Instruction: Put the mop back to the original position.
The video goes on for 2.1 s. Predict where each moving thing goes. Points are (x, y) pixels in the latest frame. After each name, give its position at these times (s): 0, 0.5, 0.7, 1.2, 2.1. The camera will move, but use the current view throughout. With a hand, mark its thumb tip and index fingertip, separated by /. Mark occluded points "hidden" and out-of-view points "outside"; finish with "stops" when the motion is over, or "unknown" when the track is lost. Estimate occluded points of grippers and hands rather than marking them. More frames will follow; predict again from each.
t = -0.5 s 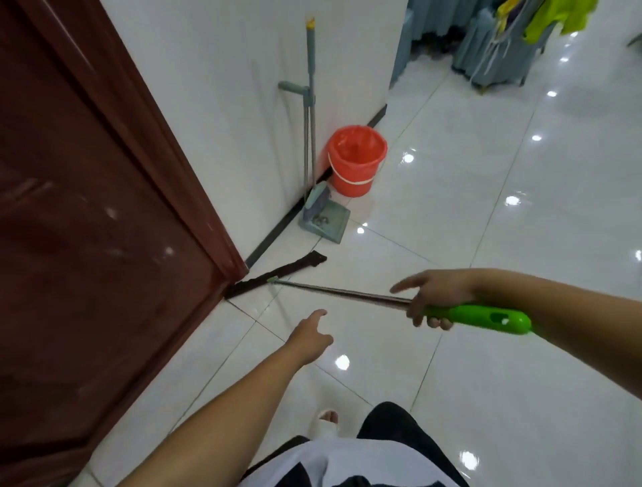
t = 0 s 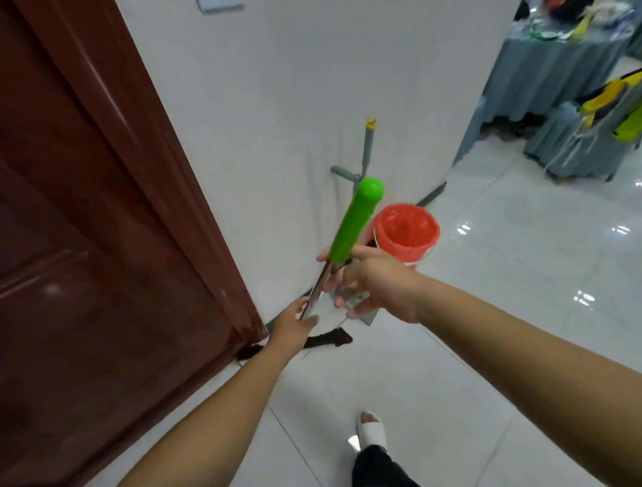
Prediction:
flat mop with green handle: (317, 289) (298, 253) (282, 234) (265, 202) (249, 203)
left hand: (321, 317)/(315, 304) (305, 275)/(306, 271) (291, 261)/(291, 257) (274, 234)/(273, 238) (259, 224)/(256, 227)
right hand: (343, 281)/(320, 268) (277, 217)/(296, 228) (257, 190)/(269, 204) (244, 162)/(246, 166) (228, 167)/(227, 165)

